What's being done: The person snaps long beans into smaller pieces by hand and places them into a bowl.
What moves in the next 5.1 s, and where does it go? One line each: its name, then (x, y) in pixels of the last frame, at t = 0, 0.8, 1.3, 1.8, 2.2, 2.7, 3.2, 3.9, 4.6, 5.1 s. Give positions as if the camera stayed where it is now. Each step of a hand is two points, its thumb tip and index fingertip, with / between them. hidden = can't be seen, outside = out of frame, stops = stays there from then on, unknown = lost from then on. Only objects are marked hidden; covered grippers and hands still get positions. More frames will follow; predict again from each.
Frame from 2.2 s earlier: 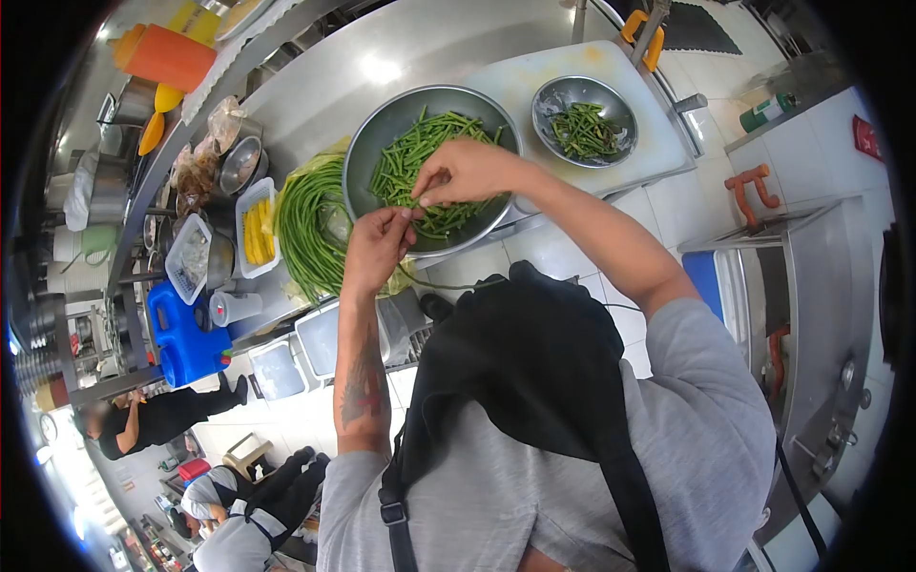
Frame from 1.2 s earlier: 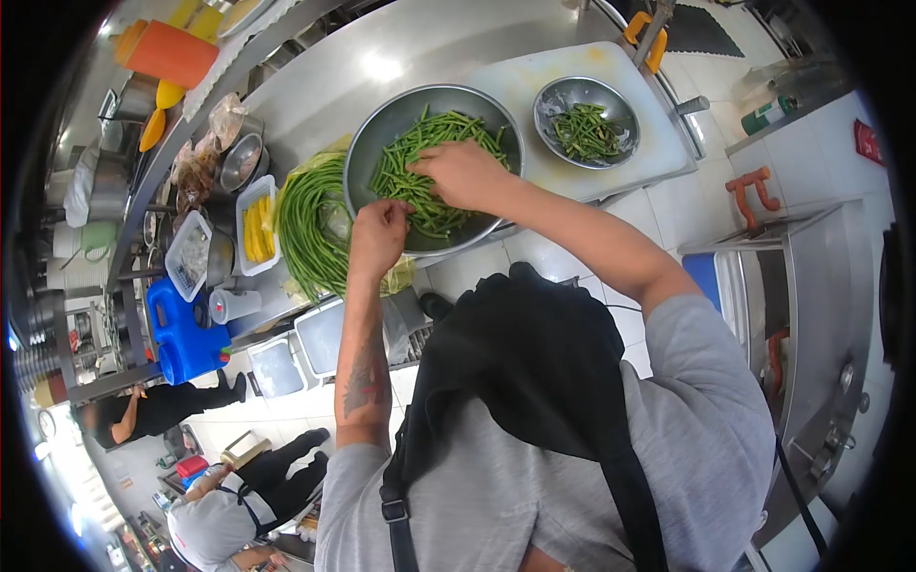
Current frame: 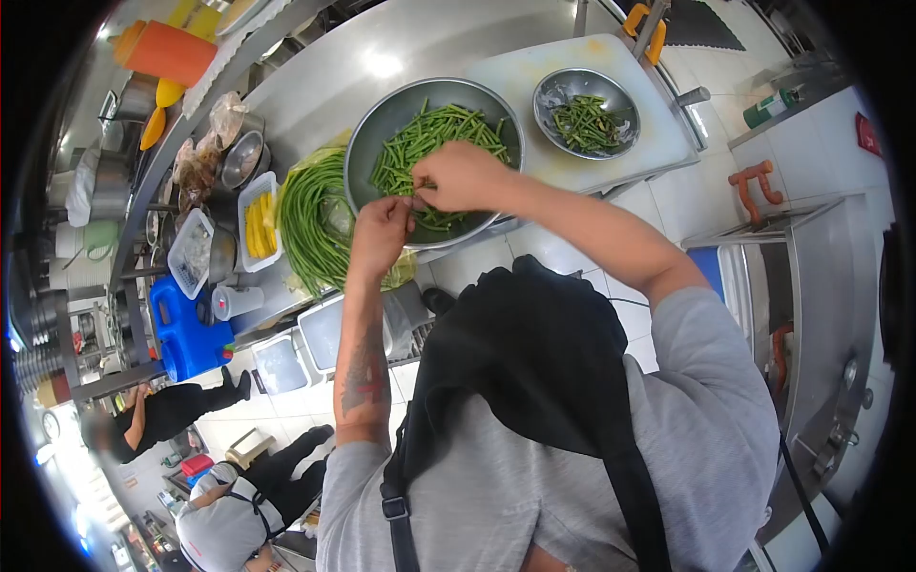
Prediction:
long green bean: (411, 203) (412, 193) (414, 199) (385, 182) hidden hidden hidden hidden hidden hidden
long green bean: hidden hidden hidden hidden hidden hidden (241, 211) (400, 257) (445, 268) (404, 226)
left hand: (408, 200)/(420, 209) (409, 195)/(426, 202) (405, 204)/(424, 212) (386, 182)/(398, 182) (348, 191)/(345, 179) (301, 206)/(295, 210) (221, 235)/(224, 216) (361, 292)/(363, 275) (430, 231)/(438, 236) (402, 204)/(405, 213)
right hand: (425, 198)/(424, 191) (428, 181)/(422, 175) (430, 185)/(422, 179) (417, 176)/(411, 142) (531, 140)/(532, 131) (514, 176)/(514, 158) (313, 208)/(295, 147) (452, 224)/(432, 222) (571, 99)/(572, 89) (420, 199)/(426, 193)

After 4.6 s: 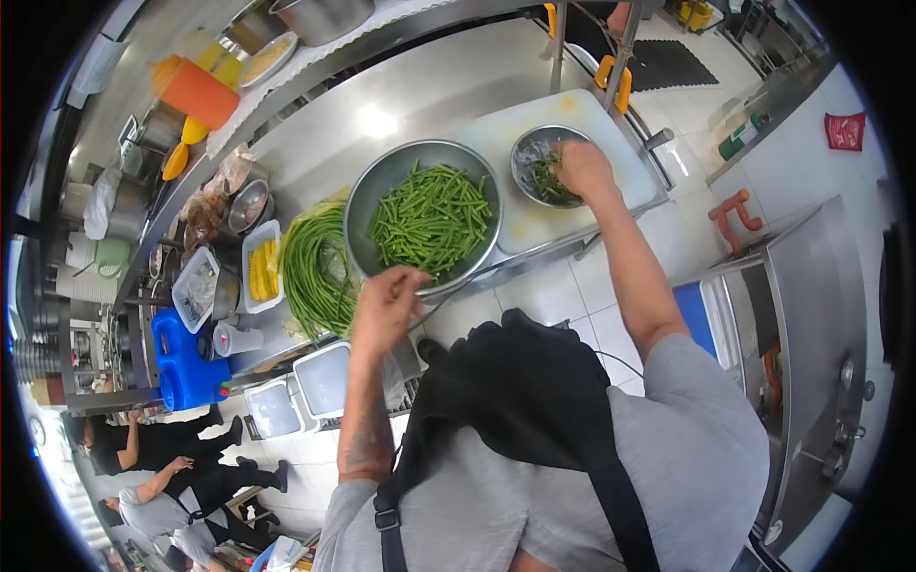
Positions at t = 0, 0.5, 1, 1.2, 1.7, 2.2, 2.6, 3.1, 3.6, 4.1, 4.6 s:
long green bean: (432, 307) (397, 272) (384, 251) (378, 265) (381, 246) (390, 253) (378, 254) (389, 243) (386, 257) (390, 240) (382, 254)
left hand: (420, 275)/(426, 280) (395, 252)/(398, 261) (381, 244)/(392, 250) (379, 249)/(393, 256) (382, 244)/(391, 253) (387, 248)/(394, 256) (376, 244)/(392, 252) (384, 238)/(384, 239) (382, 253)/(395, 258) (386, 247)/(395, 253) (374, 246)/(380, 250)
right hand: (542, 155)/(543, 146) (411, 248)/(416, 242) (403, 244)/(393, 232) (414, 228)/(406, 219) (398, 234)/(394, 227) (407, 240)/(405, 235) (395, 238)/(385, 230) (412, 227)/(410, 222) (411, 223)/(408, 218) (407, 235)/(397, 224) (399, 217)/(405, 207)

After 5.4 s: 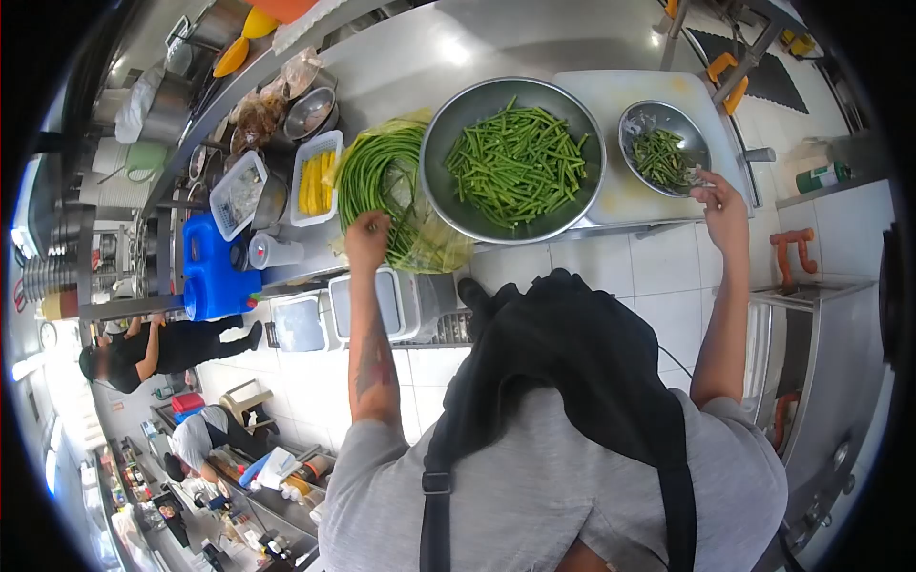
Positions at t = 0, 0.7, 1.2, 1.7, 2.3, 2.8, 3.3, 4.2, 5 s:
long green bean: hidden (326, 103) (285, 102) (439, 165) (492, 225) (472, 214) (450, 195) (473, 191) (460, 191)
left hand: (385, 214)/(377, 209) (282, 126)/(280, 128) (243, 180)/(242, 168) (426, 201)/(442, 188) (469, 240)/(472, 255) (463, 221)/(466, 238) (455, 193)/(454, 200) (465, 191)/(469, 198) (457, 193)/(469, 207)
right hand: (695, 189)/(696, 171) (544, 183)/(536, 160) (412, 166)/(409, 153) (507, 119)/(498, 108) (654, 186)/(642, 184) (515, 210)/(500, 189) (495, 163)/(475, 137) (494, 184)/(480, 166) (482, 189)/(474, 175)

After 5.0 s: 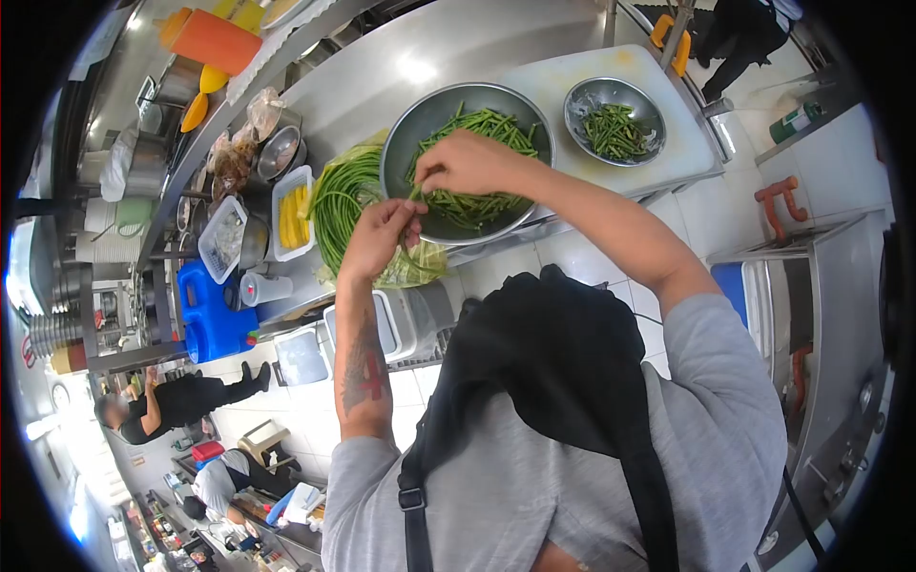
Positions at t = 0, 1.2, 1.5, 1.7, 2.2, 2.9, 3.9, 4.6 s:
long green bean: (412, 200) (411, 206) (413, 203) (427, 214) (463, 123) hidden hidden hidden
left hand: (410, 202)/(425, 214) (408, 198)/(425, 209) (407, 208)/(421, 213) (413, 216)/(422, 221) (461, 126)/(448, 121) (349, 429)/(272, 502) (351, 208)/(350, 212) (337, 251)/(352, 249)
right hand: (430, 194)/(422, 183) (428, 183)/(420, 167) (436, 181)/(430, 175) (440, 203)/(434, 201) (467, 154)/(458, 136) (561, 174)/(569, 159) (374, 280)/(370, 257) (363, 218)/(363, 212)

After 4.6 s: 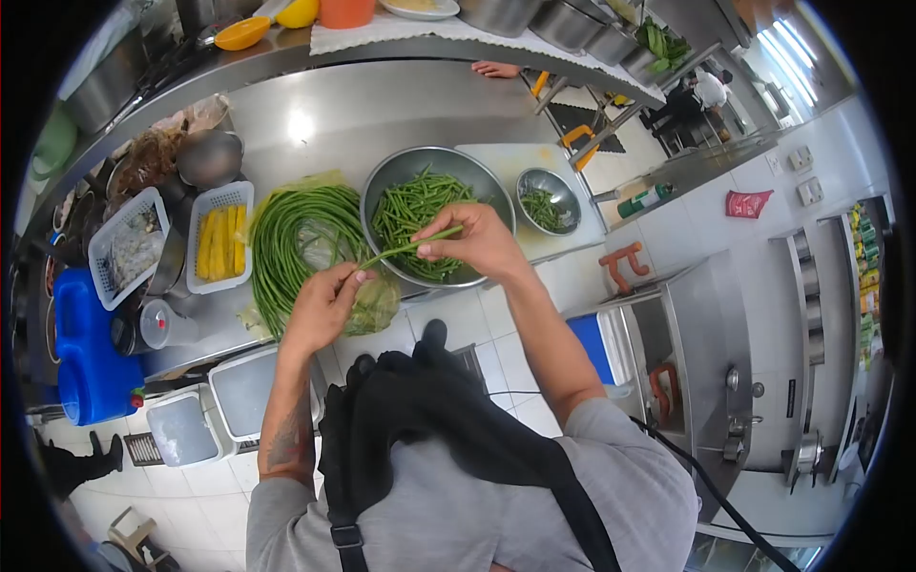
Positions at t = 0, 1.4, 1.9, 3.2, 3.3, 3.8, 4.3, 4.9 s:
long green bean: (375, 259) (411, 264) (403, 263) (414, 275) (420, 283) hidden hidden hidden
long green bean: hidden hidden hidden hidden hidden (302, 227) (323, 177) (390, 255)
left hand: (364, 273)/(369, 276) (404, 274)/(404, 278) (396, 265)/(404, 277) (410, 271)/(412, 286) (411, 274)/(416, 292) (310, 232)/(307, 223) (294, 179)/(294, 167) (352, 282)/(342, 273)
right hand: (426, 240)/(424, 234) (434, 248)/(429, 243) (418, 262)/(411, 248) (433, 279)/(424, 271) (465, 263)/(459, 256) (482, 267)/(480, 255) (427, 304)/(420, 287) (445, 244)/(434, 234)

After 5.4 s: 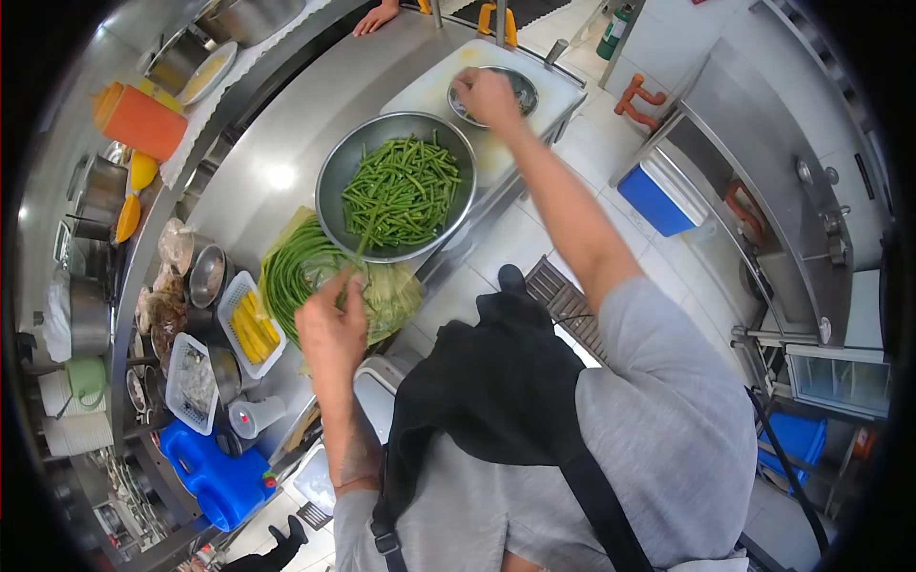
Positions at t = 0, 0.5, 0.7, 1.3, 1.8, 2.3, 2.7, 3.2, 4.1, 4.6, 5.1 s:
long green bean: (358, 257) (349, 248) (363, 251) (361, 250) (333, 212) (349, 250) (356, 249) (357, 251) (360, 251) (358, 252) (377, 250)
left hand: (357, 280)/(348, 272) (341, 266)/(342, 263) (359, 261)/(351, 256) (359, 258)/(353, 258) (329, 225)/(340, 229) (353, 250)/(347, 253) (354, 259)/(363, 262) (352, 255)/(359, 259) (350, 269)/(363, 272) (353, 259)/(368, 261) (366, 252)/(376, 256)
right hand: (452, 93)/(455, 88) (372, 223)/(373, 233) (384, 208)/(387, 202) (379, 229)/(375, 220) (357, 201)/(349, 190) (379, 223)/(368, 212) (378, 232)/(372, 224) (369, 246)/(355, 241) (375, 245)/(368, 235) (372, 248)/(367, 241) (393, 242)/(373, 221)

